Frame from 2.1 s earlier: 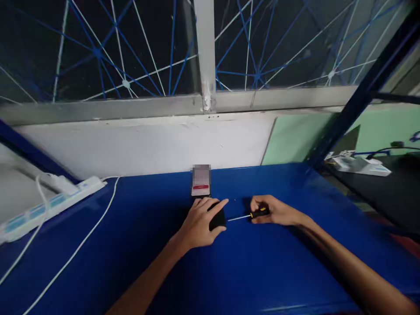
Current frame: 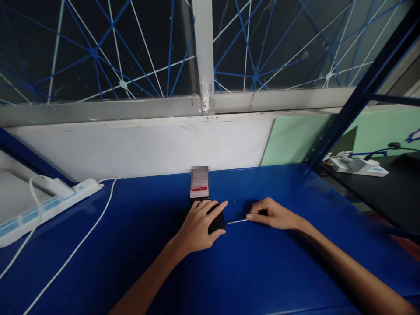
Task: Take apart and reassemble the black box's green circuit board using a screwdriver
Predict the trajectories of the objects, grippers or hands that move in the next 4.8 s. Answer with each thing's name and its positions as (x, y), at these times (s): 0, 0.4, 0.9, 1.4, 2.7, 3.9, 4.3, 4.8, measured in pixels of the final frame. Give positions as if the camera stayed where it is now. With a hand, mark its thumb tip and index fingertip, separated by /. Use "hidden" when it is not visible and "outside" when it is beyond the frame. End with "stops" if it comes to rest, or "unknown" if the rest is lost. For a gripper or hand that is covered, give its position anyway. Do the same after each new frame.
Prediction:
black box: (213, 220) (213, 221) (212, 218) (210, 218) (203, 238) (217, 220) stops
black and yellow screwdriver: (251, 218) (252, 217) (260, 201) (259, 201) (258, 204) (249, 213) stops
left hand: (223, 230)/(228, 203) (223, 230)/(228, 204) (216, 228)/(221, 201) (208, 228)/(217, 201) (185, 233)/(222, 222) (224, 220)/(225, 215) (221, 216)/(223, 218) (220, 216)/(225, 217)
right hand: (249, 218)/(254, 226) (250, 223)/(253, 223) (255, 202)/(259, 208) (256, 201)/(259, 207) (255, 204)/(260, 211) (248, 213)/(254, 223) (247, 214)/(253, 223) (246, 215)/(248, 221)

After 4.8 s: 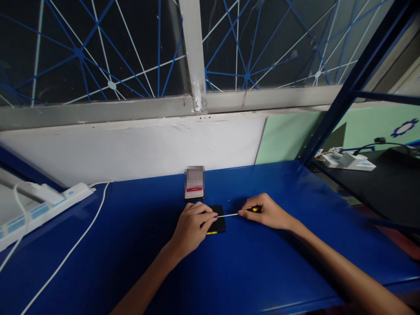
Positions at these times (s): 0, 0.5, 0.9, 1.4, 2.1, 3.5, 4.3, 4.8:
black and yellow screwdriver: (242, 213) (241, 213) (241, 213) (248, 203) (250, 200) (249, 207) stops
left hand: (214, 216)/(220, 217) (213, 215)/(218, 217) (216, 216)/(218, 218) (221, 233)/(221, 204) (220, 226)/(217, 200) (221, 238)/(223, 208) stops
right hand: (240, 214)/(243, 220) (238, 215)/(244, 222) (238, 219)/(240, 219) (246, 205)/(250, 210) (248, 201)/(250, 206) (249, 211)/(251, 213) (249, 216)/(250, 207) (249, 215)/(249, 206)

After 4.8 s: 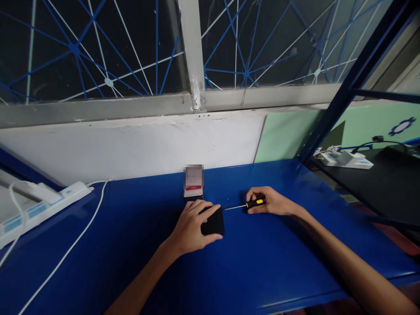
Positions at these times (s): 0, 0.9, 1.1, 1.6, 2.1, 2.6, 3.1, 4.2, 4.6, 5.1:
left hand: (220, 236)/(222, 207) (220, 237)/(221, 207) (220, 236)/(221, 207) (220, 237)/(221, 207) (220, 236)/(222, 208) (220, 236)/(223, 208) (221, 237)/(223, 207) (218, 229)/(218, 201) (212, 211)/(213, 206) (214, 213)/(214, 214)
right hand: (248, 213)/(248, 204) (249, 205)/(255, 213) (248, 212)/(248, 206) (247, 211)/(250, 208) (247, 212)/(251, 208) (247, 208)/(250, 211) (245, 207)/(251, 215) (247, 198)/(252, 203) (244, 204)/(246, 208) (239, 214)/(243, 216)

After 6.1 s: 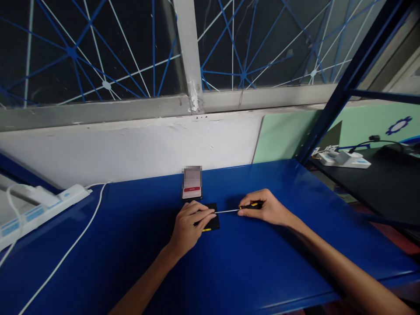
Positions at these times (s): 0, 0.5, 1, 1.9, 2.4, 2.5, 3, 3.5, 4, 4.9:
left hand: (213, 214)/(217, 213) (214, 216)/(219, 215) (218, 235)/(219, 206) (215, 228)/(218, 207) (215, 228)/(219, 207) (216, 228)/(219, 207) (214, 225)/(217, 204) (212, 220)/(213, 198) (215, 224)/(218, 201) (214, 226)/(219, 206)
right hand: (239, 214)/(241, 212) (240, 215)/(240, 212) (241, 211)/(242, 212) (244, 215)/(248, 219) (244, 216)/(248, 218) (244, 216)/(248, 219) (244, 215)/(248, 218) (244, 211)/(247, 213) (246, 222)/(246, 218) (245, 223)/(247, 220)

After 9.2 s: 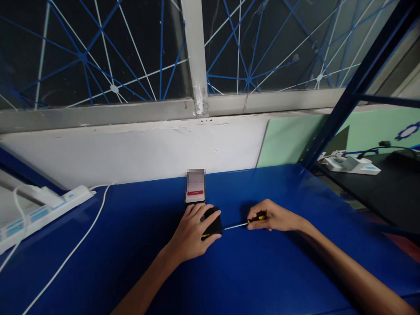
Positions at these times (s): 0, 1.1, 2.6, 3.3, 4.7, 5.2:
black and yellow screwdriver: (249, 222) (249, 223) (248, 211) stops
left hand: (218, 233)/(222, 213) (218, 232)/(223, 213) (219, 236)/(221, 205) (220, 240)/(224, 210) stops
right hand: (249, 230)/(251, 228) (249, 235)/(253, 227) (246, 216)/(247, 217) (246, 220)/(255, 216) (247, 217)/(251, 216) (246, 219)/(251, 214)

